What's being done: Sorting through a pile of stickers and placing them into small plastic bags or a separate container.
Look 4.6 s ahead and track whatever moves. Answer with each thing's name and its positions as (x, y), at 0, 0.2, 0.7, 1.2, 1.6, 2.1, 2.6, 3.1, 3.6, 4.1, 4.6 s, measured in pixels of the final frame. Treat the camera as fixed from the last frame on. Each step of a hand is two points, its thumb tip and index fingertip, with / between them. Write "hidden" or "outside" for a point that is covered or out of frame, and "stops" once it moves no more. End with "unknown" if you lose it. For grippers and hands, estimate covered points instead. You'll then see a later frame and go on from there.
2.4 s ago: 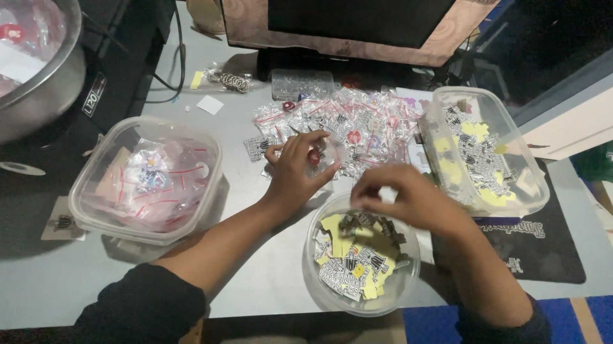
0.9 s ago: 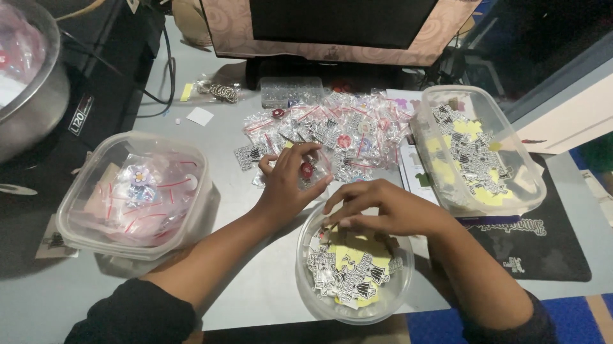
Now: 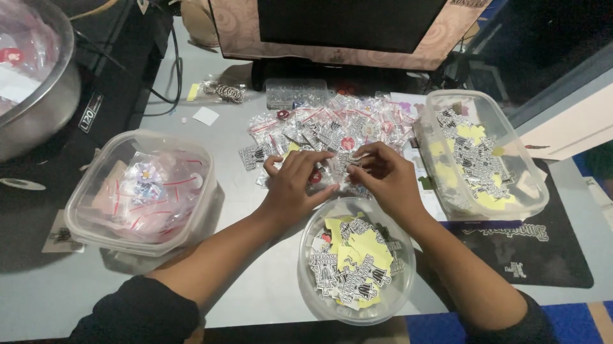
small clear plastic bag with red charm: (323, 174) (323, 174) (326, 176) (333, 175) (335, 171) (338, 178) (338, 170) (336, 172) stops
left hand: (336, 188)/(330, 155) (335, 187)/(330, 156) (335, 188)/(333, 159) (340, 192)/(342, 163) (331, 179)/(330, 156) (335, 183)/(333, 181) (329, 176)/(330, 155) (325, 172)/(327, 155) (325, 177)/(323, 158) (325, 174)/(322, 163) (326, 175)/(324, 165)
right hand: (343, 173)/(351, 154) (346, 174)/(345, 160) (347, 175)/(343, 163) (343, 179)/(339, 162) (347, 176)/(347, 172) (339, 188)/(353, 184) (348, 174)/(351, 169) (350, 173)/(343, 164) (348, 173)/(336, 166) (348, 171)/(338, 163) (348, 173)/(343, 163)

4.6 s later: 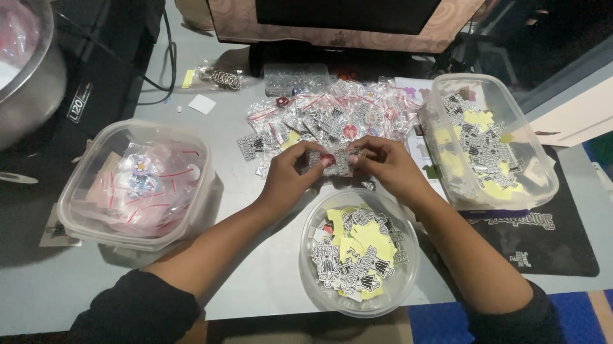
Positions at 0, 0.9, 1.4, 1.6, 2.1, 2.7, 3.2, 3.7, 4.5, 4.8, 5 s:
small clear plastic bag with red charm: (333, 161) (337, 169) (342, 173) (341, 170) (337, 161) (327, 169) (319, 162) (319, 162) (326, 166) (329, 167) (331, 167)
black-and-white patterned sticker: hidden hidden hidden hidden hidden hidden hidden hidden (357, 150) (344, 164) (342, 165)
left hand: (328, 164)/(325, 154) (335, 173)/(334, 161) (339, 170)/(350, 160) (336, 168)/(340, 157) (324, 155)/(326, 148) (341, 182)/(338, 148) (331, 170)/(327, 145) (331, 171)/(327, 144) (337, 178)/(336, 148) stops
right hand: (351, 162)/(345, 151) (346, 175)/(347, 166) (345, 176)/(345, 166) (347, 169)/(345, 162) (355, 157)/(354, 149) (345, 170)/(352, 164) (329, 233)/(353, 226) (342, 222)/(353, 213) (359, 153)/(367, 148) (348, 169)/(353, 161) (349, 170)/(352, 163)

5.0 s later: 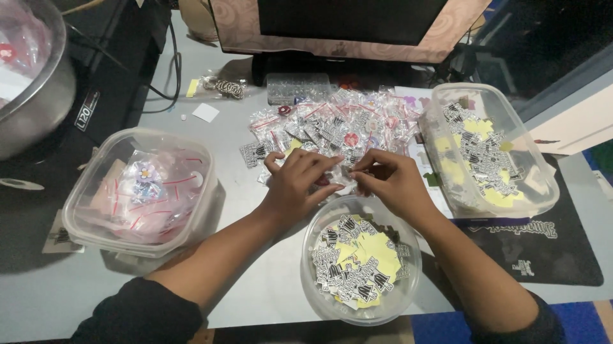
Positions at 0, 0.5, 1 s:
small clear plastic bag with red charm: (331, 176) (337, 177) (345, 178)

